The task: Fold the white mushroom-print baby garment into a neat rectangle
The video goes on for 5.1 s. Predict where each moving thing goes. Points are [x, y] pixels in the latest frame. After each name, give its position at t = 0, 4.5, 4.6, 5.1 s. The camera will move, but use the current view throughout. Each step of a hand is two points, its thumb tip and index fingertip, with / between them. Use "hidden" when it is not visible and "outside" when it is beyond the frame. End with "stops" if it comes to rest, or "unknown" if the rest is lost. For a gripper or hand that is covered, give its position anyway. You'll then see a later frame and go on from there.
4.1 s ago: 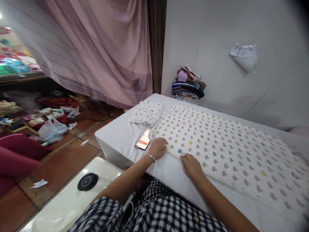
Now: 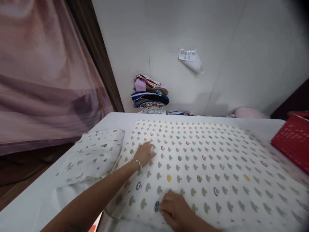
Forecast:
left hand: [154, 152]/[153, 145] [218, 229]/[216, 227] [214, 222]/[214, 217] outside/[247, 230]
right hand: [161, 212]/[160, 214] outside outside outside

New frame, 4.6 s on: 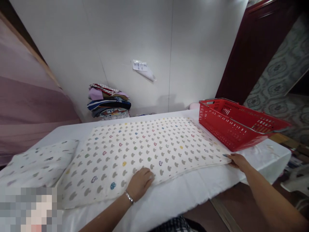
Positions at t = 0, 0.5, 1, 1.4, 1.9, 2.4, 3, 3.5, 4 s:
white mushroom-print baby garment: [146, 149] [145, 148] [147, 150] [147, 149] [147, 147] [148, 150] [157, 147] [156, 148] [152, 148]
left hand: [152, 180]/[154, 178] [174, 179]/[174, 177] [182, 170]/[181, 171] [184, 174]/[183, 172] [184, 173]/[184, 173] [184, 180]/[185, 180] [173, 188]/[172, 186] [136, 196]/[135, 195] [64, 199]/[61, 198]
right hand: [226, 154]/[228, 155] [214, 161]/[211, 161] [211, 164]/[208, 164] [213, 166]/[211, 167] [216, 165]/[213, 166] [209, 165]/[205, 165] [197, 171]/[194, 162] [184, 184]/[179, 171] [159, 190]/[154, 178]

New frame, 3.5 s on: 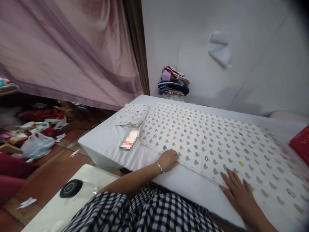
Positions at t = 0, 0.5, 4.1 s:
white mushroom-print baby garment: [207, 139] [205, 136] [192, 135]
left hand: [178, 162]/[177, 161] [142, 134]/[140, 133] [163, 140]/[163, 136]
right hand: [225, 189]/[223, 174] [197, 173]/[195, 161] [241, 135]/[244, 140]

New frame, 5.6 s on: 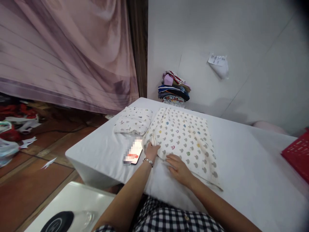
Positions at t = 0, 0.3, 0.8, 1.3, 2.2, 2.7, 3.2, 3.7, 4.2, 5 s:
white mushroom-print baby garment: [183, 137] [182, 137] [184, 137] [183, 137] [183, 137] [184, 136] [206, 145] [201, 112] [227, 108] [215, 146]
right hand: [170, 167]/[164, 161] [195, 172]/[192, 166] [206, 180]/[202, 173] [206, 182]/[202, 175] [210, 183]/[212, 172] [211, 174]/[213, 166] outside [284, 90]/[291, 91] [292, 131]/[295, 130] [272, 198]/[268, 196]

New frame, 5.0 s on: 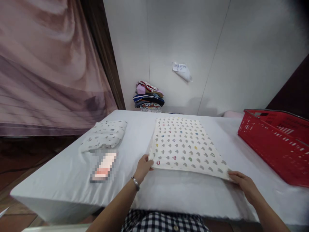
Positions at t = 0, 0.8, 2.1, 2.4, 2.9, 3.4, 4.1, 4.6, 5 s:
left hand: [153, 162]/[153, 159] [158, 165]/[151, 156] [159, 164]/[162, 163] [159, 159]/[161, 158] [161, 160]/[164, 156] [162, 163]/[166, 164] [164, 171]/[167, 170] [166, 163]/[168, 164] [165, 155]/[165, 157]
right hand: [229, 174]/[229, 173] [203, 181]/[200, 173] [194, 176]/[190, 169] [204, 168]/[198, 163] [203, 164]/[199, 161] [204, 166]/[199, 163] [202, 171]/[198, 169] [205, 168]/[199, 167] [202, 165]/[199, 167]

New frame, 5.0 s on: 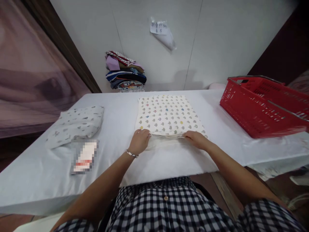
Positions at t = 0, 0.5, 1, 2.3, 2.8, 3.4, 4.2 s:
left hand: [149, 135]/[150, 137] [159, 145]/[157, 145] [164, 138]/[160, 139] [172, 136]/[172, 137] [174, 137]/[174, 137] [176, 144]/[174, 144] [174, 132]/[173, 135]
right hand: [186, 138]/[183, 140] [186, 142]/[184, 142] [186, 139]/[185, 139] [183, 136]/[181, 137] [181, 138]/[179, 136] [179, 132]/[178, 135] [178, 137]/[177, 136]

